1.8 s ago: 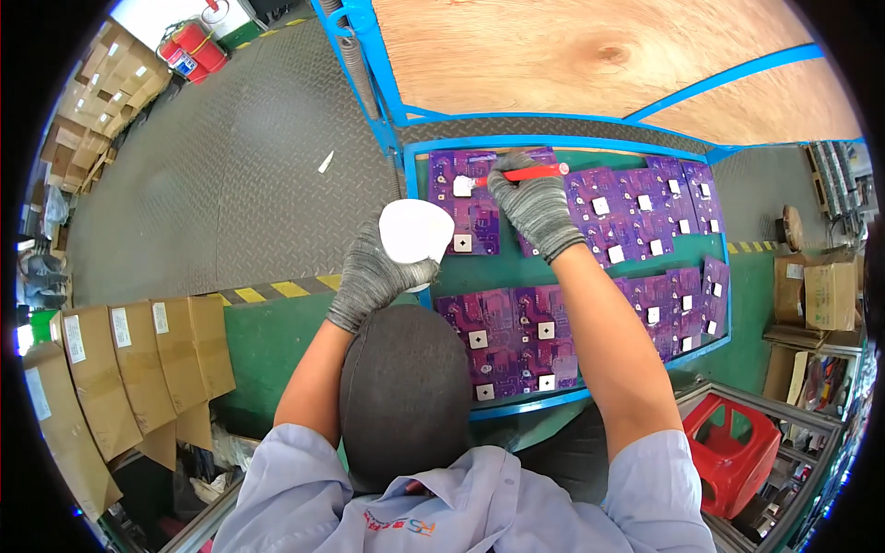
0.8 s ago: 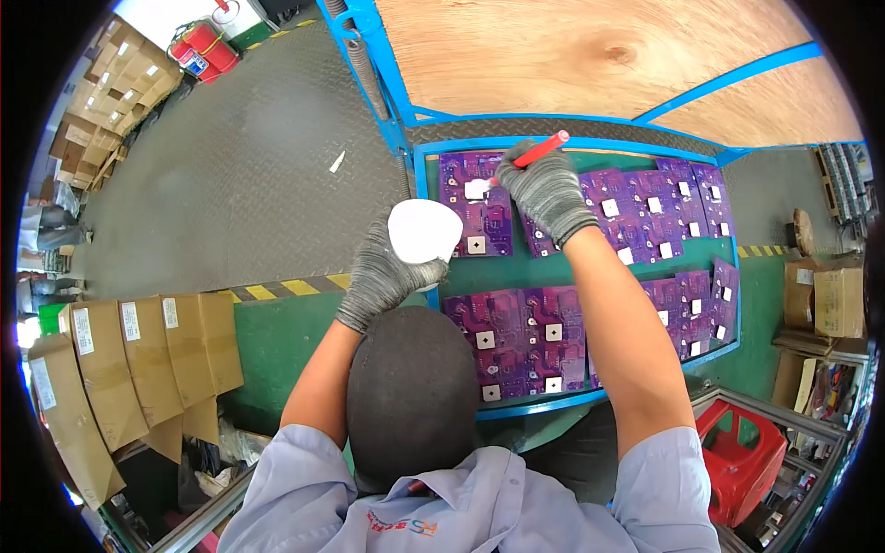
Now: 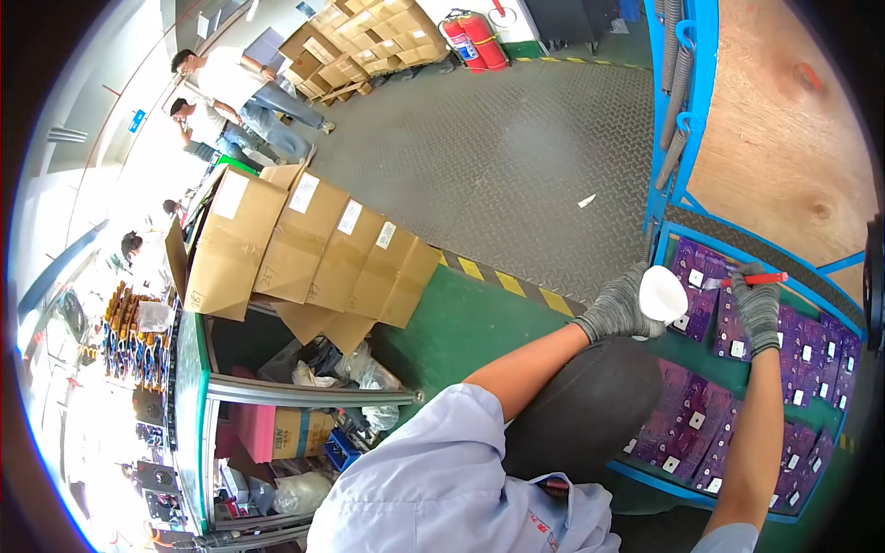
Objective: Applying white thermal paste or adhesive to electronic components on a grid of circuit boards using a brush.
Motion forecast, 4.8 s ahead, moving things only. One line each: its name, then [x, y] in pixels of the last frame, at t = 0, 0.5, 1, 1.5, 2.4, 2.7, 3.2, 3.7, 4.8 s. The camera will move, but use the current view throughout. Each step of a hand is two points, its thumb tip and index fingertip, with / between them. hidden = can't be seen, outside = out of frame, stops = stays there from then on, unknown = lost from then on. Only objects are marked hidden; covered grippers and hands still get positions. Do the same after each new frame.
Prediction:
white paste jar: [662, 296] [668, 299] [658, 302] [668, 313] [647, 277] [649, 280] [653, 283] [655, 285] [700, 300]
red-handled brush: [744, 281] [762, 369] [718, 368] [726, 366] [738, 340] [738, 341] [743, 346] [753, 342] [776, 396]
purple circuit board: [696, 290] [696, 290] [696, 290] [696, 290] [696, 290] [703, 292] [712, 298] [733, 282] [733, 282]
left hand: [664, 329]/[656, 274] [662, 336]/[666, 265] [653, 337]/[664, 283] [658, 348]/[677, 296] [654, 310]/[648, 264] [655, 313]/[648, 268] [655, 317]/[650, 267] [659, 321]/[653, 270] [675, 334]/[702, 249]
right hand: [739, 275]/[742, 275] [746, 352]/[752, 335] [704, 342]/[705, 329] [707, 348]/[710, 327] [721, 327]/[723, 326] [719, 331]/[723, 333] [732, 333]/[734, 334] [740, 331]/[739, 337] [759, 370]/[768, 363]

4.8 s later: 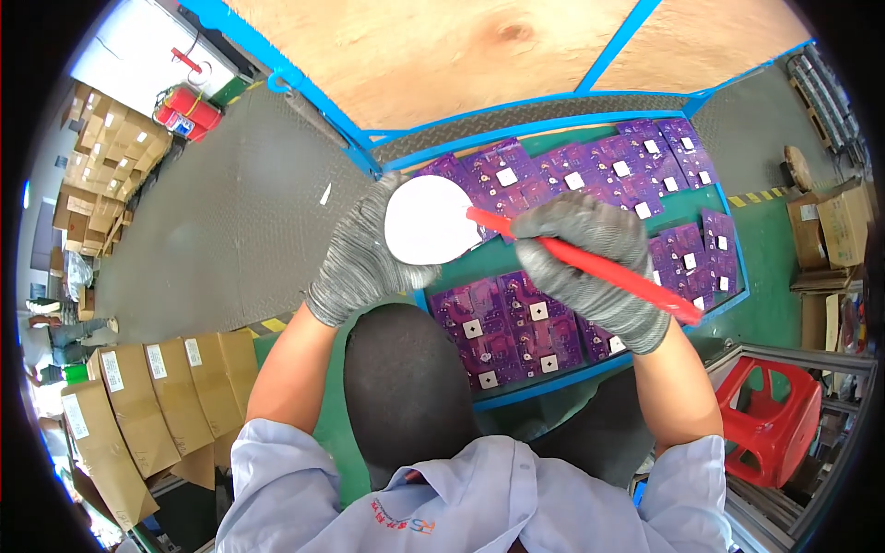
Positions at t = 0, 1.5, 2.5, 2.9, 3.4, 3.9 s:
white paste jar: [430, 221] [470, 231] [481, 230] [481, 234] [480, 236] [494, 231]
red-handled brush: [570, 256] [549, 326] [545, 327] [534, 378] [518, 367] [542, 346]
left hand: [430, 268]/[396, 176] [474, 280]/[441, 188] [485, 279]/[458, 185] [482, 283]/[455, 188] [494, 299]/[473, 205] [497, 290]/[474, 203]
right hand: [522, 247]/[525, 233] [520, 328]/[526, 326] [521, 328]/[527, 325] [524, 379]/[512, 368] [509, 372]/[501, 362] [533, 347]/[525, 342]

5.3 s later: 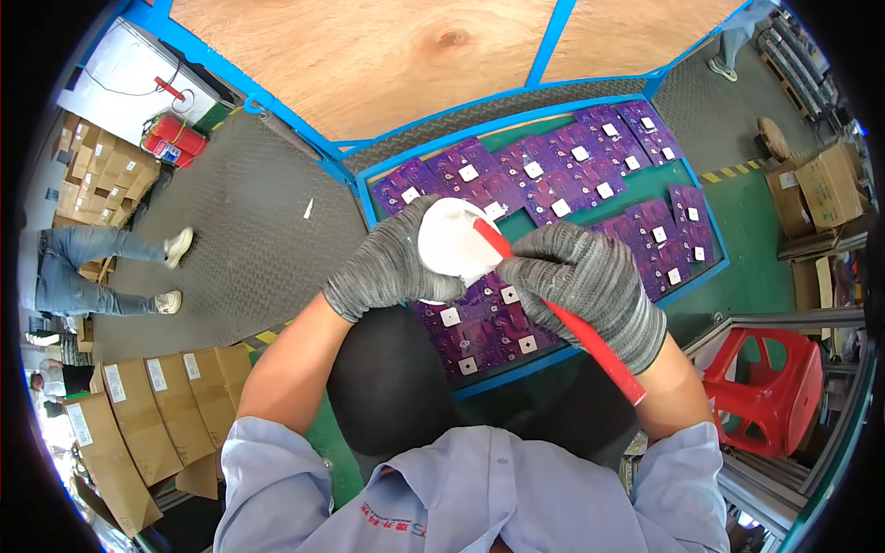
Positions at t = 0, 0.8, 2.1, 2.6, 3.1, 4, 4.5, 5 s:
red-handled brush: [553, 301] [574, 288] [579, 293] [579, 278] [611, 282] [568, 330] [615, 346] [606, 341]
left hand: [464, 289]/[445, 204] [453, 283]/[430, 197] [458, 283]/[438, 196] [455, 289]/[436, 198] [455, 296]/[443, 202] [462, 303]/[468, 219] [448, 292]/[437, 202] [446, 291]/[437, 202]
right hand: [527, 287]/[512, 272] [557, 290]/[559, 281] [560, 292]/[560, 286] [557, 282]/[562, 277] [587, 282]/[590, 276] [542, 314]/[531, 301] [600, 346]/[601, 338] [586, 340]/[589, 334]

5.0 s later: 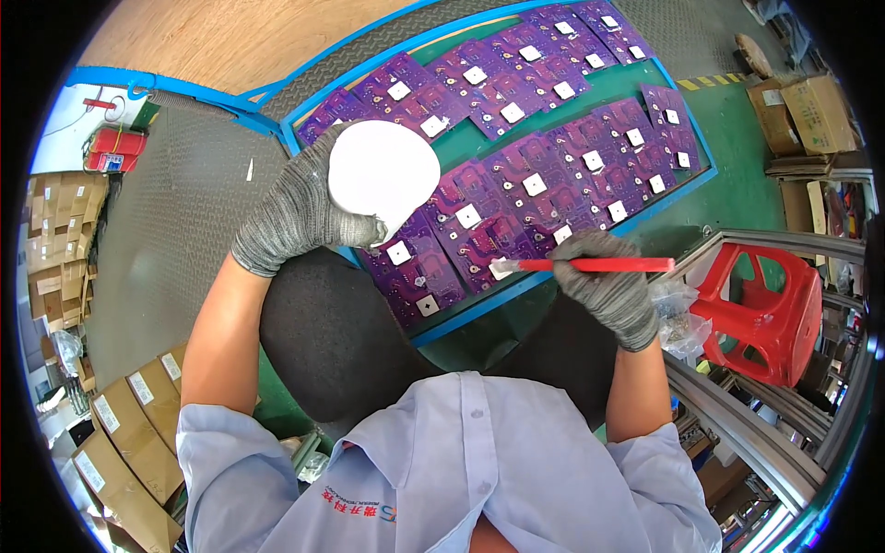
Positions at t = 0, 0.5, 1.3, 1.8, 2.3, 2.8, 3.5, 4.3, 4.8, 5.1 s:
white paste jar: [383, 174] [388, 175] [393, 189] [389, 210] [401, 202] [391, 186] stops
red-handled brush: [582, 264] [587, 269] [600, 273] [562, 282] [619, 282] [545, 307] [506, 302] [511, 296] [510, 305] [503, 306]
left hand: [377, 228]/[352, 128] [381, 229]/[362, 127] [391, 246]/[394, 144] [372, 282]/[391, 155] [386, 262]/[404, 163] [380, 239]/[376, 145] [378, 239]/[371, 142] [382, 238]/[376, 139] stops
right hand: [559, 265]/[560, 257] [572, 267]/[573, 263] [576, 265]/[580, 261] [496, 255]/[488, 237] [579, 260]/[584, 239] [523, 308]/[530, 296] [485, 302]/[489, 297] [488, 295]/[490, 290] [481, 306]/[488, 302] [476, 312]/[481, 305]

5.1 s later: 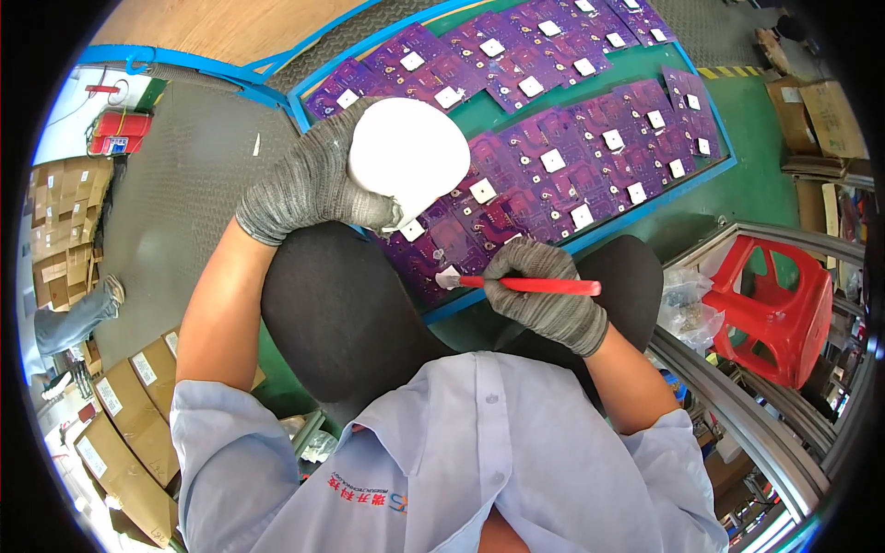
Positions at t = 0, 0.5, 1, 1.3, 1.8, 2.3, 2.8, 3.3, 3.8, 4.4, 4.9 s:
white paste jar: [408, 155] [407, 154] [410, 156] [413, 155] [407, 153] [407, 149] [369, 102] [296, 64] [269, 68] [392, 97] [509, 64]
red-handled brush: [520, 285] [538, 277] [542, 272] [536, 261] [641, 269] [616, 262] [583, 220] [612, 201] [591, 186] [659, 151] [854, 269]
left hand: [394, 209]/[392, 107] [396, 208]/[396, 105] [398, 212]/[393, 105] [398, 211]/[397, 105] [398, 211]/[395, 106] [392, 201]/[386, 101] [375, 150]/[353, 81] [323, 94]/[298, 55] [289, 91]/[273, 69] [405, 155]/[392, 60] [484, 127]/[512, 73]
right hand: [491, 290]/[497, 283] [509, 277]/[516, 271] [514, 273]/[518, 267] [510, 261]/[516, 254] [627, 262]/[632, 261] [600, 257]/[605, 254] [564, 214]/[571, 210] [603, 193]/[604, 193] [607, 180]/[599, 178] [696, 162]/[666, 155] [843, 358]/[860, 276]

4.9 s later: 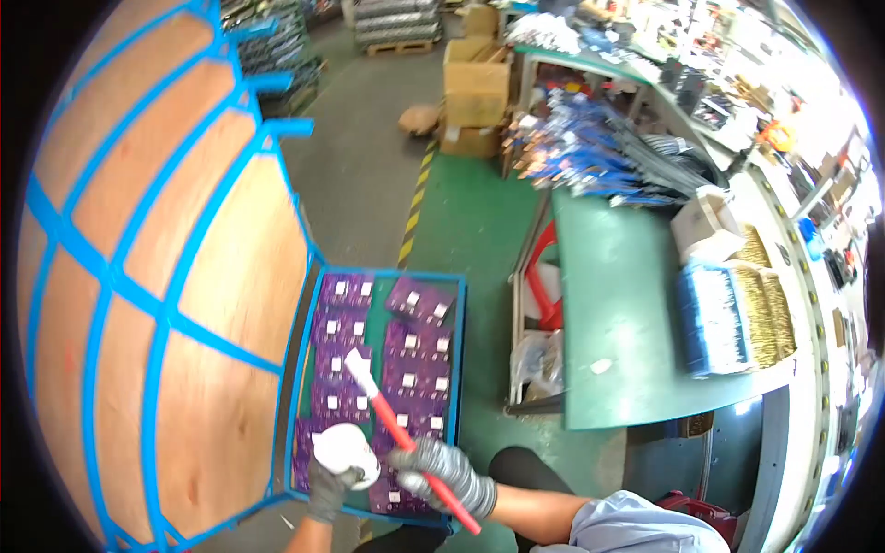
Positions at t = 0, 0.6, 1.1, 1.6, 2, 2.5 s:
white paste jar: [346, 455] outside outside [722, 306] [720, 197] [772, 194]
red-handled brush: [408, 442] [741, 422] hidden [838, 371] [841, 314] [849, 263]
left hand: [360, 468]/[349, 440] outside/[444, 537] outside/[530, 517] [707, 343]/[693, 279] [727, 228]/[700, 175] [757, 183]/[736, 179]
right hand: [400, 480]/[394, 463] [722, 478]/[722, 442] unknown

